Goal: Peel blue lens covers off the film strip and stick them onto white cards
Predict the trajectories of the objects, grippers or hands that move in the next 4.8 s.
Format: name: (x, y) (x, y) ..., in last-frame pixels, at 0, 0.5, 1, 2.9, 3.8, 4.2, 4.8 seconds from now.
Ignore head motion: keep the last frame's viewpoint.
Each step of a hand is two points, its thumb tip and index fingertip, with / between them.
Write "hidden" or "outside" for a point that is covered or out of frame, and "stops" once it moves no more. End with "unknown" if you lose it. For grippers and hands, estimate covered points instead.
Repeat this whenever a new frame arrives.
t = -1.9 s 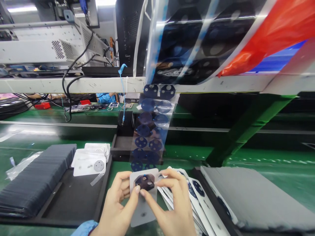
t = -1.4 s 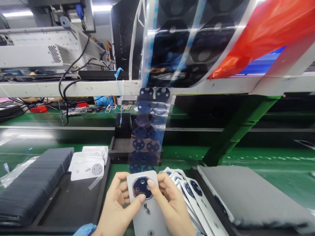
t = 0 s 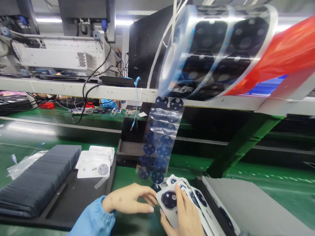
white card: (175, 213) (205, 216) (202, 214) (220, 211) stops
white card: (94, 169) (94, 169) (95, 169) (127, 193) (142, 203) (151, 204) (158, 208)
blue lens cover: (169, 199) (198, 202) (193, 201) (205, 196) stops
blue lens cover: (156, 189) (156, 189) (156, 189) (162, 212) (171, 185) (160, 190) (159, 190)
clear film strip of lens covers: (160, 141) (160, 141) (160, 141) (167, 145) (169, 136) stops
left hand: (155, 212)/(163, 199) (135, 180)/(137, 169) (104, 159)/(102, 158) (143, 172)/(140, 171) (156, 181)/(153, 184) (153, 178)/(158, 176) (156, 181)/(161, 174)
right hand: (168, 208)/(177, 186) (197, 206)/(199, 191) (182, 205)/(183, 186) (159, 213)/(167, 209) (168, 184)/(176, 188) (160, 183)/(167, 191) (159, 184)/(167, 193)

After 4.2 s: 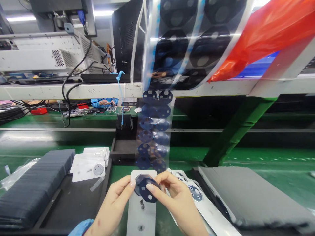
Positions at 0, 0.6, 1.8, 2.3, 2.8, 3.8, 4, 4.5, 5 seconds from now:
white card: (142, 205) (148, 207) (148, 208) (146, 208) (142, 209) (145, 210) (145, 210) (147, 210) (148, 208)
blue lens cover: (149, 190) (147, 190) (147, 191) (146, 192) (151, 208) (146, 195) (146, 195) (146, 194) (147, 190)
left hand: (140, 179)/(147, 175) (141, 183)/(149, 174) (141, 188)/(149, 178) (140, 185)/(150, 180) (136, 180)/(144, 174) (140, 186)/(148, 177) (141, 187)/(148, 178) (141, 187)/(147, 179) (147, 192)/(147, 182)
right hand: (148, 183)/(156, 190) (147, 184)/(156, 193) (148, 185)/(158, 195) (148, 187)/(158, 200) (152, 203)/(166, 216) (147, 189)/(159, 203) (147, 190)/(158, 203) (147, 188)/(158, 202) (148, 188)/(154, 195)

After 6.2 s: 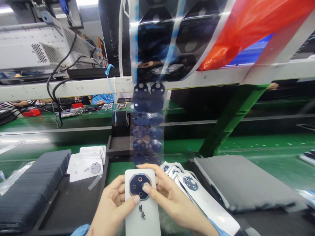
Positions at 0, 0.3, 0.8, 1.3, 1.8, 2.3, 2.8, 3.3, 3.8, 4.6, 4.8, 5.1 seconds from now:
white card: (142, 207) (148, 208) (146, 205) (145, 201) (158, 185) (179, 192) (194, 196) (194, 199) (199, 205) stops
white card: (86, 169) (86, 169) (86, 169) (86, 169) (86, 169) (86, 173) (87, 168) (86, 170) (102, 179) (131, 192) stops
blue lens cover: (140, 186) (145, 189) (144, 189) (142, 183) (153, 174) (174, 182) (189, 188) (192, 190) (195, 188) stops
blue lens cover: hidden hidden hidden hidden (138, 175) (138, 175) (138, 175) (138, 175) (138, 175) (139, 173) (137, 171) (136, 166)
left hand: (144, 193)/(139, 180) (144, 196)/(144, 182) (145, 194)/(143, 180) (143, 186)/(139, 175) (115, 165)/(122, 164) (93, 166)/(91, 159) (93, 164)/(91, 160) (95, 164)/(94, 160) (108, 160)/(113, 155) (136, 166)/(136, 172) (134, 169)/(135, 175) (135, 172)/(136, 179)
right hand: (143, 184)/(137, 169) (137, 191)/(142, 178) (139, 182)/(145, 180) (146, 173)/(142, 164) (149, 190)/(146, 161) unknown

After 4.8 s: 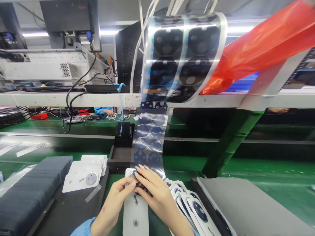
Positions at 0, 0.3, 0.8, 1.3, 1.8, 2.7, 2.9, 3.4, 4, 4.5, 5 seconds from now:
white card: (136, 204) (136, 205) (117, 196) (136, 204) (142, 211) (143, 215) (143, 215) (143, 214) (141, 201) (141, 207) (144, 220)
blue lens cover: (140, 184) (140, 178) (136, 213) (146, 194) (141, 196) stops
left hand: (138, 181)/(138, 187) (138, 184)/(139, 191) (123, 174)/(125, 177) (129, 191)/(123, 170) (135, 200)/(125, 172) (136, 204)/(129, 175) (135, 206)/(129, 175) (134, 203)/(129, 176) (133, 211)/(129, 186) (131, 208)/(130, 187) (144, 201)/(128, 176)
right hand: (139, 185)/(135, 175) (143, 188)/(138, 185) (142, 205)/(143, 204) (148, 191)/(157, 169) (142, 195)/(152, 179) (143, 198)/(153, 180) (143, 199)/(153, 180) (143, 198)/(154, 180) (141, 198)/(152, 178) (141, 195)/(154, 175) (147, 190)/(147, 201)

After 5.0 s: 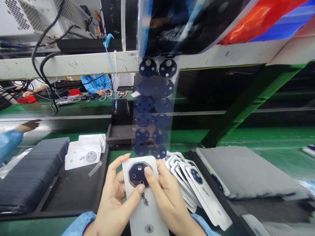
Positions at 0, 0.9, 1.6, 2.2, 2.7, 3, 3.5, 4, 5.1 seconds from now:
white card: (144, 199) (141, 205) (191, 177) (196, 180) stops
white card: (82, 157) (82, 157) (82, 161) (101, 168) (118, 184) (119, 181) (119, 179) (141, 187) (141, 189)
blue lens cover: (141, 174) (142, 181) (185, 166) stops
blue lens cover: hidden hidden (157, 168) (157, 168) (146, 164) (145, 190) (149, 177) (141, 172) (141, 171)
clear film strip of lens covers: (153, 113) (153, 113) (153, 113) (153, 113) (148, 116) (145, 117) (151, 114) stops
left hand: (143, 180)/(125, 155) (133, 182)/(134, 157) (88, 155)/(86, 150) (107, 147)/(106, 136) (129, 156)/(127, 164) (126, 153)/(125, 161) (110, 169)/(115, 159) (128, 174)/(125, 151) (130, 177)/(127, 153)
right hand: (146, 168)/(146, 178) (147, 185)/(142, 170) (186, 161)/(191, 156) (157, 174)/(161, 150) (154, 165)/(144, 162) (154, 185)/(143, 191) (149, 177)/(150, 171) (139, 170)/(142, 166) (139, 170)/(141, 164)

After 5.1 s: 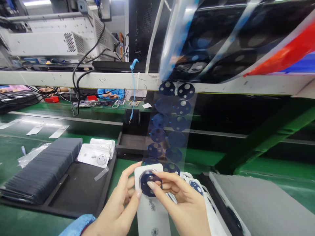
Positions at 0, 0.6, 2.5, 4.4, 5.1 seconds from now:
white card: (152, 202) (152, 201) (152, 207) outside outside
white card: (94, 156) (94, 156) (94, 156) (125, 169) (147, 198)
blue lens cover: (150, 184) (150, 184) (149, 187) hidden (220, 203)
left hand: (142, 187)/(140, 163) (143, 189)/(142, 165) (141, 191)/(141, 164) (126, 157)/(128, 155) (155, 171)/(153, 174)

